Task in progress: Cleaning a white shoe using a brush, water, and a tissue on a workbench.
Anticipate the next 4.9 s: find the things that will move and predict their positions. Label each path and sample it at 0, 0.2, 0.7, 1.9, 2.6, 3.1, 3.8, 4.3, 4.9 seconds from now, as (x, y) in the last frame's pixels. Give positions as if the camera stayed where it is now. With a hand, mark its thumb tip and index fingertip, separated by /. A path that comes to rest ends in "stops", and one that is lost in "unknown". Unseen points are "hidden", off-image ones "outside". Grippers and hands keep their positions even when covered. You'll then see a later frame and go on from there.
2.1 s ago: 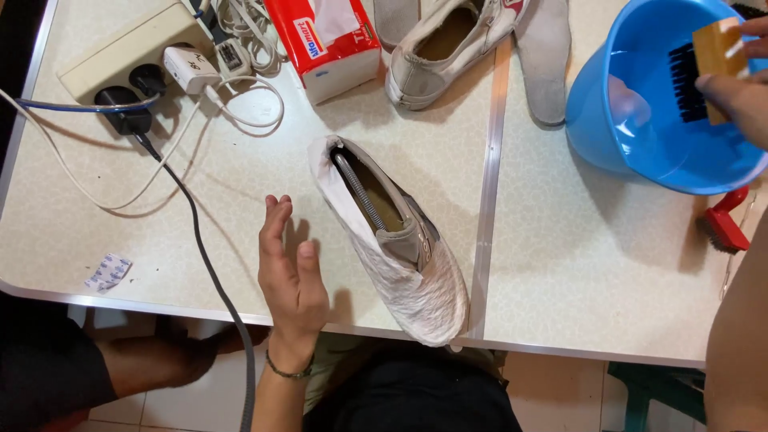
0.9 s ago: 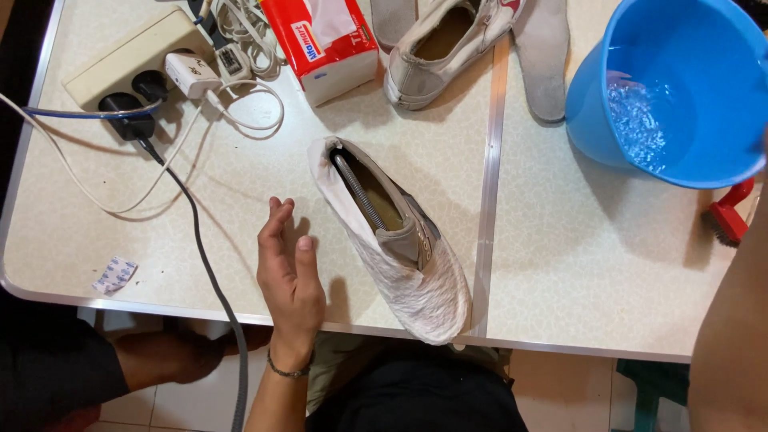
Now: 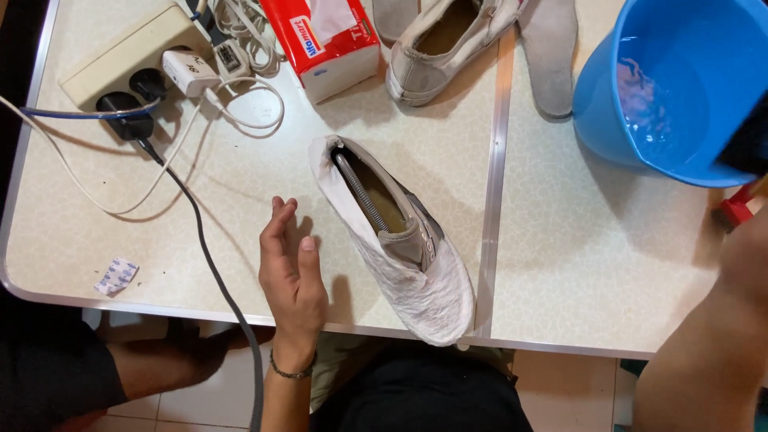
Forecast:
tissue-covered white canvas shoe: (396, 244) (396, 244) (396, 244) (396, 244) (397, 241) (397, 240) (382, 242) (390, 242) (410, 204)
wooden brush with black bristles: (750, 142) (529, 241) (475, 259) (482, 257) (496, 266) (496, 278) (518, 266) (477, 272) (565, 232)
left hand: (306, 241)/(294, 207) (305, 242)/(294, 208) (309, 242)/(295, 209) (308, 243)/(296, 209) (358, 211)/(385, 191) (348, 208)/(374, 187) (309, 214)/(320, 214) (343, 183)/(365, 189) (381, 250)/(375, 248)
right hand: outside (551, 247)/(555, 209) (477, 264)/(484, 234) (485, 260)/(493, 231) (507, 273)/(526, 245) (493, 287)/(512, 264) (542, 281)/(554, 254) (489, 275)/(494, 249) (586, 243)/(601, 208)

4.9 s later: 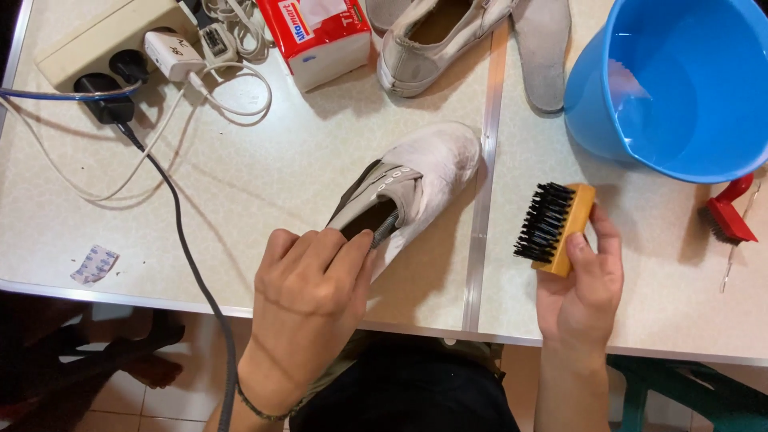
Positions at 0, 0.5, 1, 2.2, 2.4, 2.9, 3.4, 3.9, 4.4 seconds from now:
wooden brush with black bristles: (556, 228) (510, 182) (510, 177) (441, 154) (465, 150) (471, 161) (516, 198) (527, 215) (527, 215)
left hand: (369, 245)/(363, 242) (372, 251)/(362, 251) (373, 250)/(361, 252) (379, 252)/(363, 248) (372, 253)/(363, 248) (379, 248)/(368, 221) (391, 220)/(392, 235) (382, 236)/(392, 224) (379, 233)/(397, 227)
right hand: (576, 240)/(592, 205) (502, 197)/(541, 177) (516, 198)/(545, 168) (443, 173)/(439, 140) (472, 165)/(481, 128) (479, 170)/(479, 136) (528, 207)/(533, 179) (424, 268)/(405, 266) (407, 250)/(406, 262)

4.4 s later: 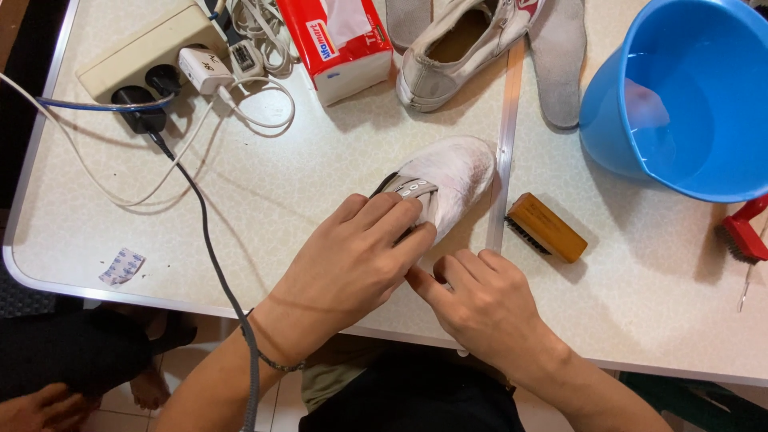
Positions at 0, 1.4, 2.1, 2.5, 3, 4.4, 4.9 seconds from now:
tissue-covered white canvas shoe: (420, 200) (422, 208) (420, 215) (417, 220) (417, 220) (410, 226) (411, 227)
left hand: (398, 243)/(416, 238) (420, 252)/(424, 239) (384, 237)/(407, 229) (395, 219)/(406, 219) (393, 222)/(402, 220) (402, 205)/(387, 211) (391, 200)/(380, 215)
right hand: (425, 261)/(423, 272) (459, 256)/(464, 289) (472, 252)/(441, 272) (440, 286)/(430, 275) (392, 269)/(389, 273) (445, 234)/(417, 210) (433, 236)/(414, 215)

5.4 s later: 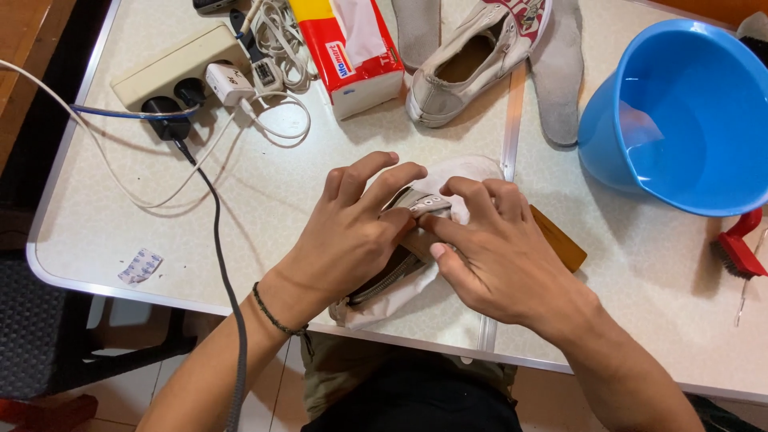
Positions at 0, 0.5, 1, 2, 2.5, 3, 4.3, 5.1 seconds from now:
tissue-covered white canvas shoe: (416, 235) (420, 231) (419, 230) (424, 223) (424, 226) (424, 226) (450, 215) (457, 211)
wooden brush with black bristles: (559, 241) (559, 241) (536, 233) (547, 238) (544, 239) (467, 317) (494, 308) (475, 321)
left hand: (415, 212)/(402, 221) (372, 238)/(405, 216) (382, 240)/(411, 214) (422, 303)/(394, 292) (417, 296)/(386, 295) (401, 328)/(394, 297) (431, 295)/(454, 267) (483, 244)/(423, 204)
right hand: (439, 250)/(425, 231) (521, 246)/(497, 220) (526, 240)/(524, 207) (539, 253)/(570, 209) (535, 258)/(558, 221) (476, 324)/(480, 311) (504, 319)/(522, 281) (479, 337)/(513, 306)

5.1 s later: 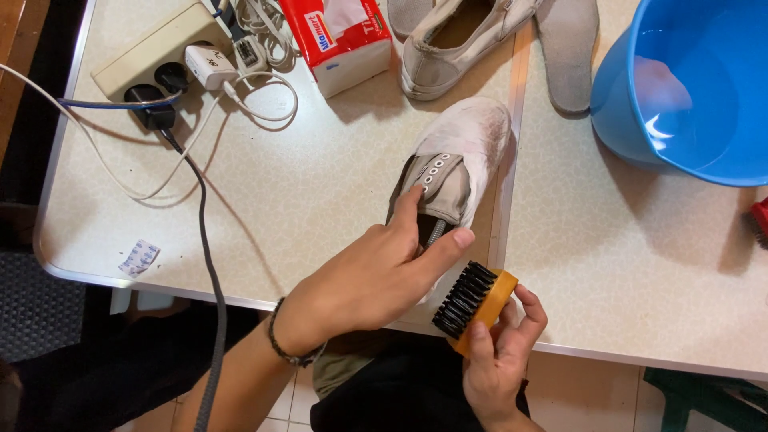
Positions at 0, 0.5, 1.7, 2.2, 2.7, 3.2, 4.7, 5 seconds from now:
wooden brush with black bristles: (474, 307) (461, 301) (527, 282) (530, 280) outside (690, 65) hidden outside
left hand: (469, 229)/(413, 185) (470, 248)/(415, 185) (445, 251)/(433, 204) (442, 250)/(440, 203) (434, 274)/(438, 202) (448, 283)/(427, 214) (409, 229)/(420, 244) (382, 235)/(399, 246)
right hand: (479, 322)/(516, 290) (457, 316)/(498, 287) (529, 298)/(567, 268) (532, 296)/(571, 268) outside (681, 76)/(715, 17) unknown

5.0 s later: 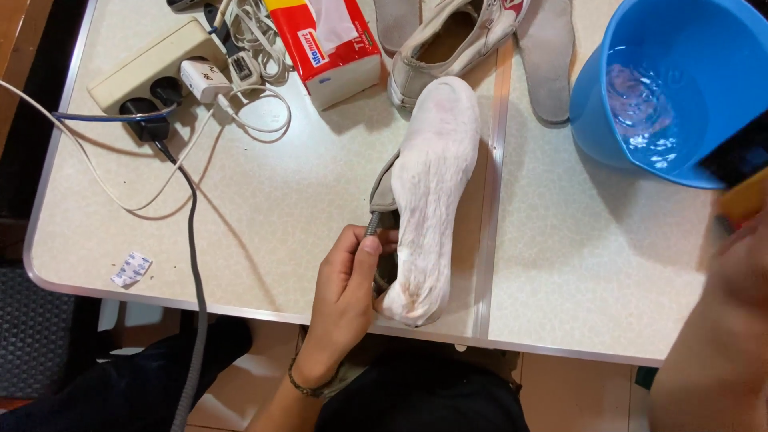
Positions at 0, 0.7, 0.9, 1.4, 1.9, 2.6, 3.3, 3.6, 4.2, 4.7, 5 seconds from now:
wooden brush with black bristles: (738, 168) (498, 291) (496, 285) (479, 260) (450, 258) (456, 249) (471, 265) (481, 263) (469, 249) (465, 232) (482, 231)
left hand: (374, 238)/(390, 250) (403, 251)/(401, 274) (397, 251)/(404, 270) (392, 249)/(413, 249) (394, 250)/(430, 241) (392, 251)/(429, 243) (382, 251)/(417, 243) (366, 253)/(400, 246) (367, 252)/(403, 245) stops
right hand: outside (497, 307)/(539, 268) (501, 297)/(538, 258) (474, 275)/(511, 234) (444, 270)/(468, 222) (453, 262)/(478, 218) (470, 276)/(492, 229) (490, 272)/(504, 230) (474, 261)/(491, 223) (462, 243)/(487, 205) (480, 248)/(510, 213)

